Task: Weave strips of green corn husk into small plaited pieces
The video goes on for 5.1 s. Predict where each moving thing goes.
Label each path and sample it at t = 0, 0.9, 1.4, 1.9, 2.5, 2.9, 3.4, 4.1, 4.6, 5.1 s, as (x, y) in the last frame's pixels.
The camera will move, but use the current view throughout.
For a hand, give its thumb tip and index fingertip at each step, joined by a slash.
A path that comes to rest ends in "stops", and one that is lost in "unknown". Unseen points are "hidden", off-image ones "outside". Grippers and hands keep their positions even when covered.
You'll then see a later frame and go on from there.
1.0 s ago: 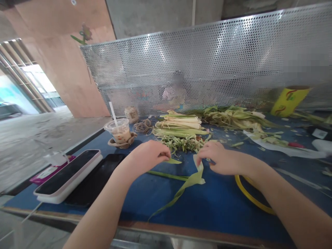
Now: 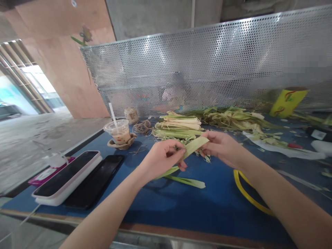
narrow green corn husk strip: (164, 174) (168, 188) (169, 188) (174, 190) (170, 190) (170, 190) (172, 191) (174, 197) stops
wide pale green corn husk: (191, 147) (178, 175) (182, 170) (186, 170) (180, 176) (179, 177) (191, 175) (188, 177) (188, 177) (196, 176)
left hand: (186, 151)/(187, 156) (182, 154)/(182, 159) (188, 153)/(188, 159) (190, 155)/(189, 161) (183, 153)/(183, 160) (183, 154)/(182, 161) (187, 147)/(189, 145) (186, 150)/(193, 152) (186, 151)/(194, 152) (191, 152)/(190, 148)
right hand: (198, 145)/(198, 145) (190, 151)/(193, 155) (188, 153)/(190, 156) (191, 155)/(188, 156) (189, 151)/(191, 158) (188, 151)/(190, 157) (190, 150)/(197, 161) (195, 149)/(198, 158) (194, 145)/(196, 157) (193, 139)/(196, 152)

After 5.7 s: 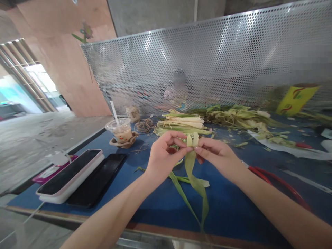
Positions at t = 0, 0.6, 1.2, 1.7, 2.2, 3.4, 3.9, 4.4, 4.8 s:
wide pale green corn husk: (191, 174) (197, 170) (200, 167) (203, 158) (190, 141) (179, 140) (139, 134) (196, 149) (199, 152)
left hand: (191, 148)/(185, 139) (195, 152)/(184, 130) (193, 151)/(183, 134) (190, 143)/(177, 134) (193, 148)/(176, 126) (170, 132)/(149, 94) (134, 117)/(113, 87) (183, 146)/(189, 124) (184, 153)/(197, 148)
right hand: (194, 148)/(198, 158) (195, 143)/(198, 153) (194, 141)/(198, 153) (198, 136)/(201, 147) (191, 150)/(198, 159) (212, 133)/(213, 144) (212, 133)/(209, 142) (191, 153)/(185, 155) (195, 184)/(193, 175)

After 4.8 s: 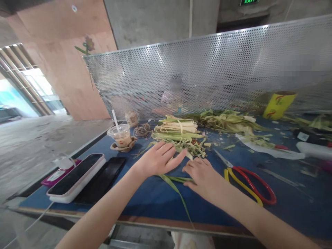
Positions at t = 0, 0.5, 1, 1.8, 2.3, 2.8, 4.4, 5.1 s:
wide pale green corn husk: (188, 155) (176, 163) (174, 163) (169, 150) (178, 146) (175, 141) (174, 149) (175, 143)
straight green husk with pale end: (177, 179) (182, 178) (225, 143) hidden hidden hidden hidden hidden
left hand: (176, 156)/(186, 152) (167, 182)/(177, 166) (164, 170)/(174, 163) (161, 167)/(168, 162) (177, 162)/(172, 146) (177, 146)/(170, 135) (174, 161)/(168, 154) (175, 157)/(170, 154)
right hand: (186, 182)/(185, 175) (196, 177)/(193, 179) (250, 138)/(246, 141) (186, 161)/(176, 148) (177, 149)/(176, 150) (191, 152)/(185, 148) (243, 204)/(240, 203) (174, 126)/(174, 126)

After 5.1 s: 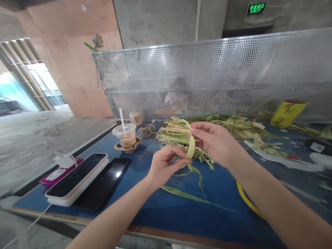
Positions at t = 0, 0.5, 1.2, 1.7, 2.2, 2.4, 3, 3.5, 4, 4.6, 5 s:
narrow green corn husk strip: (188, 196) (188, 196) (188, 196) (188, 196) (188, 196) (188, 196) (187, 188) (189, 189) (193, 177) (185, 175) (182, 159)
wide pale green corn husk: (191, 147) (185, 146) (183, 147) (183, 152) (201, 143) (197, 153) (188, 156) (200, 165) (190, 159) (185, 164) (183, 156)
left hand: (190, 162)/(184, 158) (184, 154)/(184, 153) (182, 157)/(184, 147) (180, 150)/(179, 149) (174, 198)/(176, 184) (164, 193)/(164, 186) (174, 192)/(172, 190) (178, 158)/(182, 157) (183, 159)/(185, 155) (183, 154)/(179, 139) (182, 155)/(181, 151)
right hand: (191, 128)/(191, 128) (187, 146)/(190, 146) (185, 151)/(186, 145) (185, 153)/(183, 150) (200, 140)/(199, 140) (193, 147)/(191, 148) (188, 155)/(188, 157) (199, 152)/(196, 153) (190, 155)/(191, 155) (187, 160)/(186, 165) (189, 162)/(184, 166)

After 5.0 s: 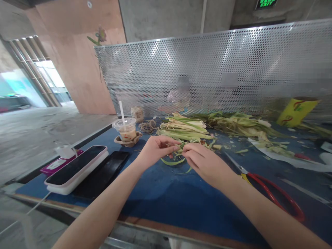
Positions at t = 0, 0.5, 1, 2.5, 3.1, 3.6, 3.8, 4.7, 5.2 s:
narrow green corn husk strip: (179, 152) (190, 161) (184, 162) (200, 148) (236, 129) (196, 143) (188, 149) (185, 150) (193, 149)
wide pale green corn husk: (181, 149) (186, 154) (183, 157) (200, 146) (236, 129) (196, 143) (188, 149) (185, 150) (192, 149)
curled green corn husk strip: (171, 163) (171, 163) (171, 163) (171, 163) (176, 158) (177, 147) (184, 151) (183, 153) (192, 151)
left hand: (180, 149)/(180, 145) (182, 150)/(178, 146) (182, 149)/(170, 134) (193, 157)/(198, 163) (182, 169)/(180, 157) (179, 143)/(178, 140) (185, 150)/(181, 146) (183, 148)/(177, 145) (189, 153)/(187, 164)
right hand: (187, 156)/(182, 160) (191, 146)/(191, 147) (186, 152)/(187, 153) (208, 128)/(206, 128) (261, 107)/(270, 108) (196, 138)/(197, 138) (190, 146)/(191, 146) (188, 150)/(189, 150) (200, 139)/(202, 139)

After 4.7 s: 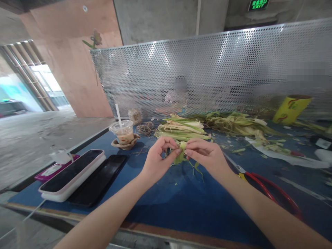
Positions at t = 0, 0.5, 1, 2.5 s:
narrow green corn husk strip: (182, 152) (189, 151) (219, 130) hidden
wide pale green corn husk: (182, 152) (189, 151) (219, 130) hidden
curled green corn husk strip: (179, 155) (188, 153) (219, 131) hidden
left hand: (180, 150)/(174, 146) (186, 155)/(184, 165) (184, 157)/(186, 164) (257, 108)/(256, 94)
right hand: (185, 152)/(185, 152) (196, 140)/(198, 140) (253, 109)/(255, 109) (223, 119)/(218, 122)

